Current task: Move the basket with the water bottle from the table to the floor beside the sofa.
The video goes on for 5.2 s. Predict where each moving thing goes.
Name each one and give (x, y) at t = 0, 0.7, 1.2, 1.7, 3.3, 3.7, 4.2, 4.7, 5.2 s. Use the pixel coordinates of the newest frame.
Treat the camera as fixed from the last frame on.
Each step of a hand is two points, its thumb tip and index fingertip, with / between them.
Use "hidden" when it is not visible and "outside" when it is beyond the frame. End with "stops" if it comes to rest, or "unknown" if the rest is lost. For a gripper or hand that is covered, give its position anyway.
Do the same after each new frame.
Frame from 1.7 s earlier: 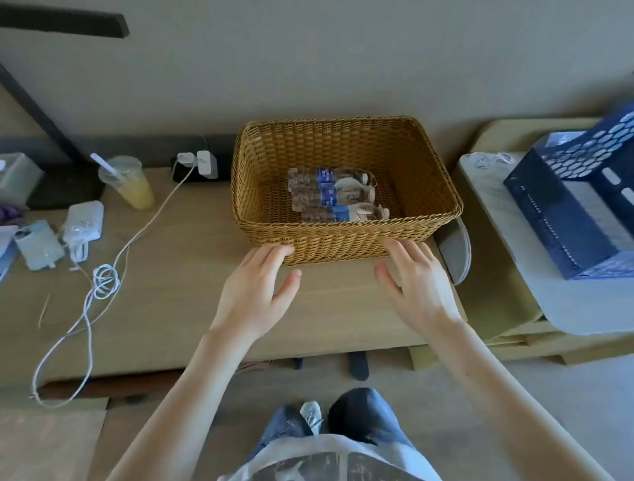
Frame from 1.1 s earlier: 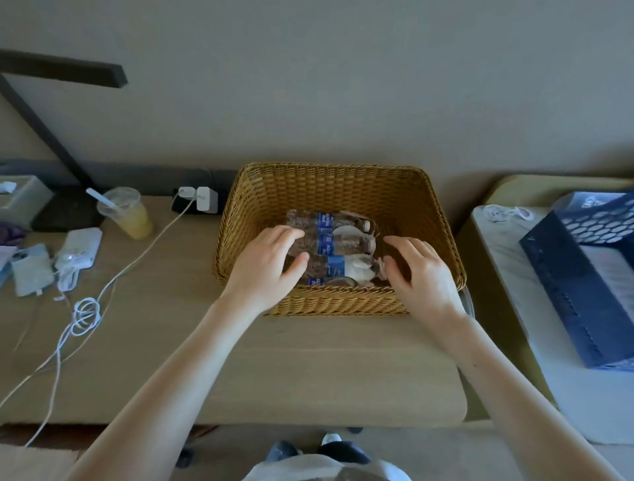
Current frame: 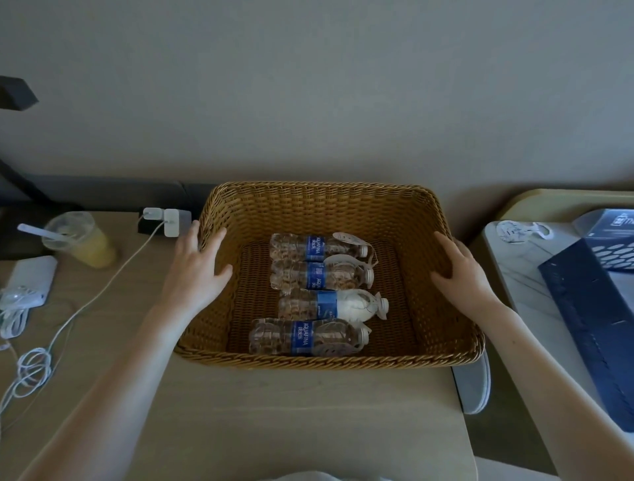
brown wicker basket: (328, 275) (329, 276) (329, 282) (334, 308) outside outside outside hidden hidden
water bottle with dark blue label: (318, 247) (318, 247) (317, 249) (321, 264) (428, 396) outside outside hidden hidden
water bottle with dark blue label: (320, 275) (320, 275) (319, 280) (321, 301) (408, 451) outside outside outside hidden
water bottle with light blue label: (331, 304) (330, 305) (330, 312) (333, 344) outside outside outside outside outside
water bottle with dark blue label: (307, 337) (307, 337) (305, 348) (302, 399) outside outside outside outside outside
left hand: (230, 266)/(221, 230) (209, 277)/(221, 234) (201, 280)/(223, 245) (174, 290)/(201, 249) (241, 387)/(270, 307) (353, 453)/(405, 376) outside outside unknown
right hand: (430, 272)/(435, 232) (438, 283)/(429, 236) (439, 283)/(430, 237) (470, 314)/(461, 255) outside outside unknown

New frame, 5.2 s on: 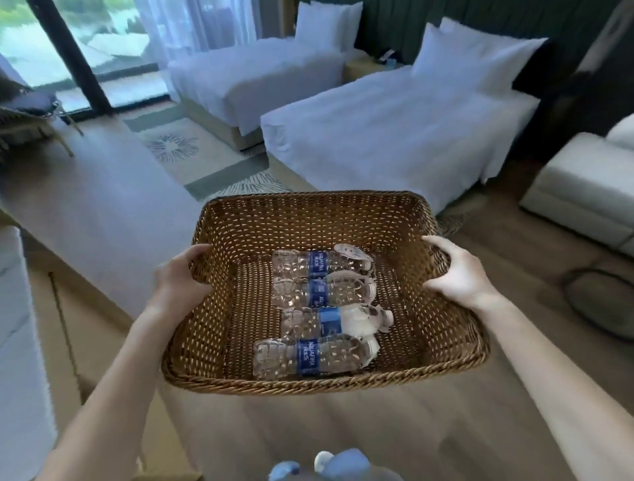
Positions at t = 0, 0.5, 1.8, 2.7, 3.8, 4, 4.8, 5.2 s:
brown wicker basket: (323, 292) (393, 315) (523, 269) (578, 184) (558, 179) (546, 195) (529, 234) (528, 240)
water bottle with dark blue label: (321, 264) (402, 287) (525, 261) (577, 182) (561, 178) (549, 193) (531, 232) (528, 237)
water bottle with dark blue label: (321, 292) (392, 315) (517, 273) (573, 188) (557, 181) (545, 197) (527, 236) (524, 241)
water bottle with light blue label: (334, 321) (394, 348) (517, 289) (575, 197) (557, 187) (545, 203) (526, 241) (524, 247)
water bottle with dark blue label: (313, 356) (360, 369) (493, 294) (556, 200) (544, 187) (534, 203) (515, 243) (512, 248)
left hand: (207, 288)/(210, 246) (300, 268)/(311, 232) (460, 224)/(473, 205) (527, 153)/(535, 140) (527, 154)/(531, 145) (517, 172)/(522, 163) (503, 213)/(507, 205) (499, 219)/(504, 210)
right hand: (422, 288)/(418, 241) (512, 368)/(531, 314) (611, 310)/outside outside (607, 191)/(619, 180) (590, 207)/(601, 197) (562, 247)/(573, 239) (559, 251)/(569, 244)

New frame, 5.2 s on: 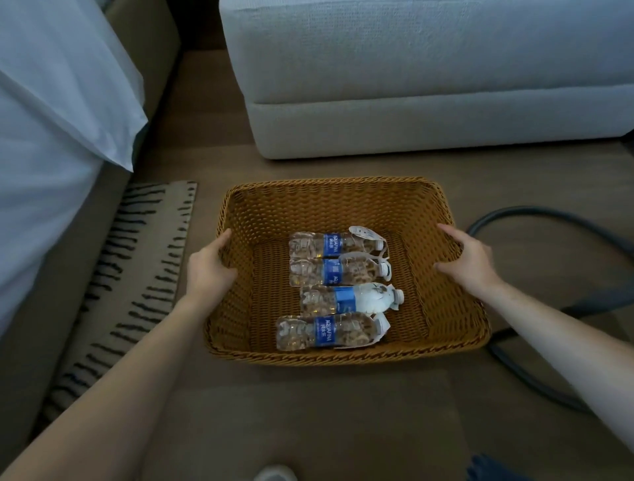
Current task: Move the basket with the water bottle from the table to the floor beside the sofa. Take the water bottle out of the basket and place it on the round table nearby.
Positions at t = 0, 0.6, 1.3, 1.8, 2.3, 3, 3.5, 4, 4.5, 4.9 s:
left hand: (234, 269)/(225, 230) (237, 269)/(225, 232) (298, 300)/(304, 279) (297, 299)/(303, 279) (235, 170)/(238, 139) unknown
right hand: (433, 268)/(437, 227) (433, 274)/(441, 226) (382, 297)/(385, 263) (391, 286)/(391, 267) (446, 192)/(457, 157) unknown

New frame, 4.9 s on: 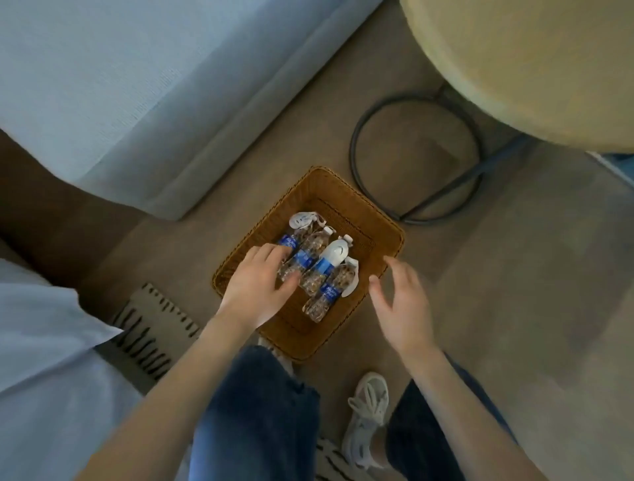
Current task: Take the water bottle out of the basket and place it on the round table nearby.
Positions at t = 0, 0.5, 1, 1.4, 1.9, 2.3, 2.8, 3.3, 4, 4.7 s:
water bottle with dark blue label: (303, 258) (303, 258) (303, 258) (303, 258) (306, 256) (305, 255) (306, 254) (307, 253) (304, 241) (259, 133)
water bottle with light blue label: (325, 266) (325, 266) (325, 266) (325, 266) (325, 266) (324, 266) (324, 264) (326, 263) (328, 241) (328, 150)
left hand: (298, 267)/(290, 245) (322, 256)/(314, 242) (311, 260)/(301, 246) (313, 259)/(301, 246) (312, 262)/(297, 248) (310, 263)/(299, 255) (311, 264)/(304, 259) (312, 262)/(305, 256) (316, 249)/(306, 241) (284, 157)/(247, 132)
right hand: (371, 277)/(384, 257) (339, 252)/(350, 238) (340, 241)/(356, 231) (330, 246)/(358, 238) (324, 250)/(343, 251) (322, 251)/(338, 250) (322, 250)/(336, 254) (325, 249)/(339, 247) (321, 240)/(339, 215) (313, 149)/(345, 84)

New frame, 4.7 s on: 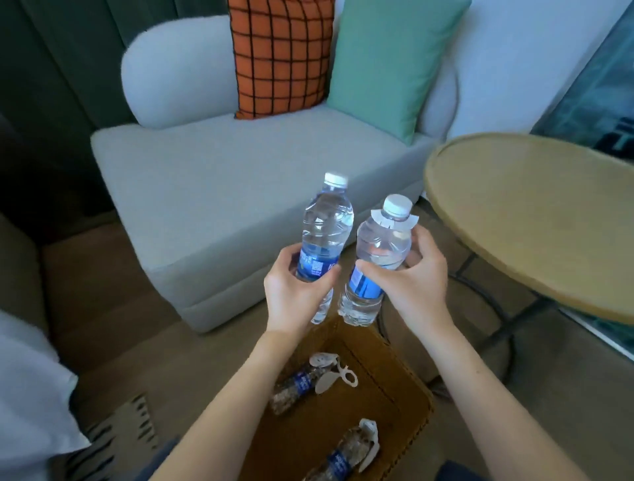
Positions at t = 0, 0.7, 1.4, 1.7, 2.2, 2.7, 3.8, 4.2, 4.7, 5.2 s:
water bottle with dark blue label: (321, 248) hidden hidden hidden outside outside outside outside stops
water bottle with light blue label: (374, 263) hidden hidden hidden outside outside outside outside stops

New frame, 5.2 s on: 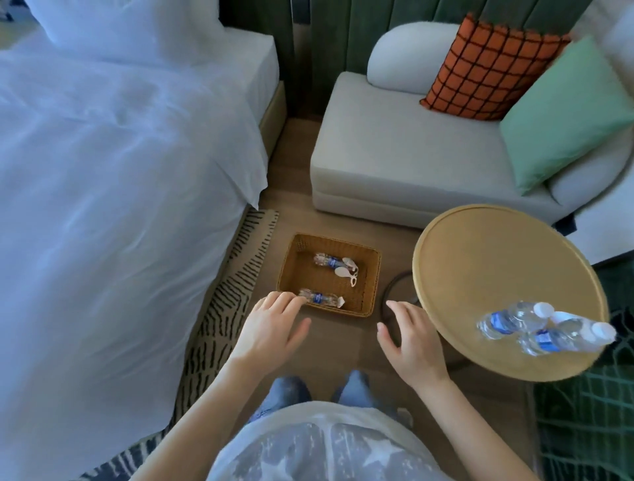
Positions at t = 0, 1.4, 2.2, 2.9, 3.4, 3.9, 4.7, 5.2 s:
water bottle with dark blue label: (320, 299) (320, 299) (320, 299) (320, 299) (319, 291) (319, 292) (321, 293) (331, 283)
left hand: (307, 318)/(301, 305) (314, 177)/(320, 176) (329, 251)/(333, 243) (327, 268)/(331, 257) (324, 268)/(330, 258) stops
right hand: (381, 325)/(388, 309) (351, 209)/(365, 210) (332, 268)/(345, 273) (323, 289)/(335, 303) (319, 287)/(339, 293) (319, 286)/(339, 296) (321, 286)/(328, 296) (328, 278)/(338, 284)

